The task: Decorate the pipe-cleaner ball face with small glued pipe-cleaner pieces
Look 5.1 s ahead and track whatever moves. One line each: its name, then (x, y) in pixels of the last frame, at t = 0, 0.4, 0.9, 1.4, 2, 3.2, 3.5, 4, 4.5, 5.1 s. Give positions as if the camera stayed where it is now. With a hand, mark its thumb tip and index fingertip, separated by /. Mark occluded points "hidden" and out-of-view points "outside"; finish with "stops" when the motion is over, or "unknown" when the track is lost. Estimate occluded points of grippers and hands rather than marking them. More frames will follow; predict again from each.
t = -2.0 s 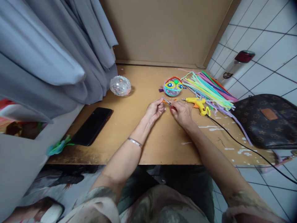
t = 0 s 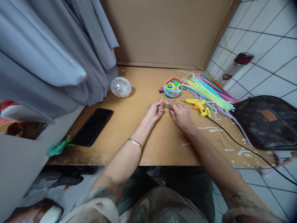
red-handled scissors: (170, 106) (170, 106) (169, 105) (169, 106) (167, 107) (167, 107) (175, 104) (170, 113) (170, 119) (170, 127)
small orange pipe-cleaner coil: (163, 102) (163, 102) (163, 102) (162, 102) (160, 99) (160, 99) (156, 98) (154, 96) (148, 94) (164, 99)
short orange pipe-cleaner strip: (173, 102) (173, 101) (173, 101) (173, 101) (170, 101) (171, 101) (167, 105) stops
left hand: (163, 100)/(160, 102) (165, 99)/(160, 102) (163, 99)/(161, 101) (163, 99)/(160, 102) (161, 99)/(158, 100) (159, 98)/(158, 100) (156, 96)/(154, 98) (154, 93)/(152, 96) (150, 90)/(148, 94) (168, 95)/(163, 102)
right hand: (171, 109)/(168, 103) (171, 109)/(168, 103) (170, 109)/(168, 103) (170, 109)/(168, 103) (169, 110)/(167, 104) (169, 110)/(166, 105) (174, 107)/(172, 101) (173, 117)/(169, 115) unknown

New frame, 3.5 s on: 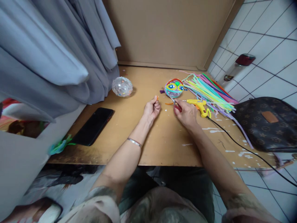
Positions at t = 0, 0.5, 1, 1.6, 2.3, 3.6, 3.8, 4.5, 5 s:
red-handled scissors: (176, 105) (171, 113) (171, 119) (171, 127) stops
small orange pipe-cleaner coil: (157, 98) (155, 96) (149, 94) (164, 99) (170, 103) stops
left hand: (157, 96)/(155, 98) (155, 94)/(153, 96) (151, 90)/(148, 94) (169, 95)/(163, 102) (173, 99)/(167, 105) (174, 101)/(168, 106) (174, 100)/(168, 106) (176, 100)/(170, 106) (171, 96)/(169, 106)
right hand: (175, 107)/(172, 101) (174, 117)/(169, 115) unknown

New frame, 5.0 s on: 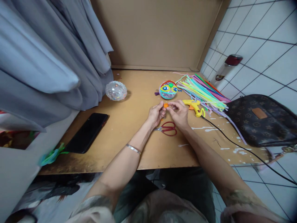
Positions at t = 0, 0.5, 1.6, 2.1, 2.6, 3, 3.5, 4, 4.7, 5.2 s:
left hand: (165, 98)/(164, 108) (170, 102)/(164, 110) (167, 102)/(162, 108) (168, 102)/(163, 108) (170, 102)/(164, 110) (169, 101)/(164, 111) (164, 97)/(164, 107) (169, 101)/(164, 109) stops

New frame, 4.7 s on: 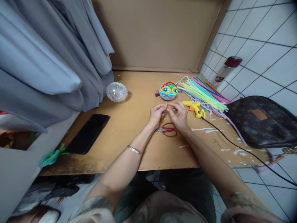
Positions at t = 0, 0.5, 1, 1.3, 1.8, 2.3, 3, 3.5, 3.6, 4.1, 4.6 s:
left hand: (170, 102)/(164, 111) (170, 103)/(164, 110) (170, 104)/(166, 110) (169, 104)/(165, 111) (171, 104)/(166, 109) (172, 106)/(167, 111) (171, 104)/(167, 110) (164, 100)/(163, 107) (163, 103)/(163, 106) (157, 103)/(159, 109) (158, 103)/(160, 109)
right hand: (167, 108)/(166, 105) (166, 109)/(166, 107) (167, 109)/(165, 111) (167, 109)/(165, 111) (169, 104)/(171, 106) (167, 107)/(170, 109) (170, 106)/(170, 109) (172, 105)/(170, 103) (172, 105)/(171, 103) (174, 105)/(171, 105) (168, 111)/(166, 112)

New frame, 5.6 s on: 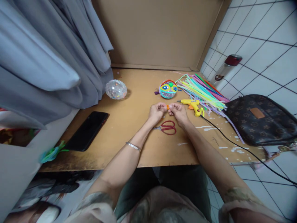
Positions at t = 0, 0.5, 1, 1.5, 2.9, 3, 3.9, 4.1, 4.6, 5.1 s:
small orange pipe-cleaner coil: (168, 107) (170, 105) (169, 105) (169, 106) (167, 106) (166, 106) (166, 104) (164, 104) (163, 104) (161, 103)
yellow hot glue gun: (193, 105) (193, 105) (193, 105) (193, 105) (193, 105) (193, 105) (193, 105) (193, 104) (193, 102) (183, 95)
left hand: (167, 108)/(166, 109) (169, 105)/(167, 105) (170, 105)/(167, 105) (170, 105)/(167, 105) (167, 102)/(164, 106) (167, 104)/(164, 106) (169, 103)/(165, 103) (165, 103)/(163, 103) stops
right hand: (166, 105)/(169, 109) (169, 102)/(171, 106) (169, 103)/(171, 106) (168, 104)/(170, 106) (168, 106)/(168, 107) (168, 108)/(166, 108) (180, 103)/(183, 95) (188, 104)/(197, 102) (190, 105)/(198, 103) (180, 101)/(186, 97)

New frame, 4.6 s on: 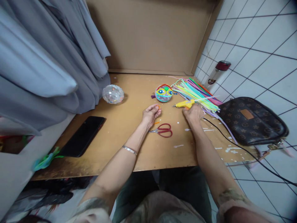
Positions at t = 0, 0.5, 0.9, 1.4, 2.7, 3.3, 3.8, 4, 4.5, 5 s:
yellow hot glue gun: (187, 105) (178, 99) (175, 99) stops
right hand: (185, 108)/(193, 106) (175, 104)/(181, 100) (175, 105)/(179, 102) stops

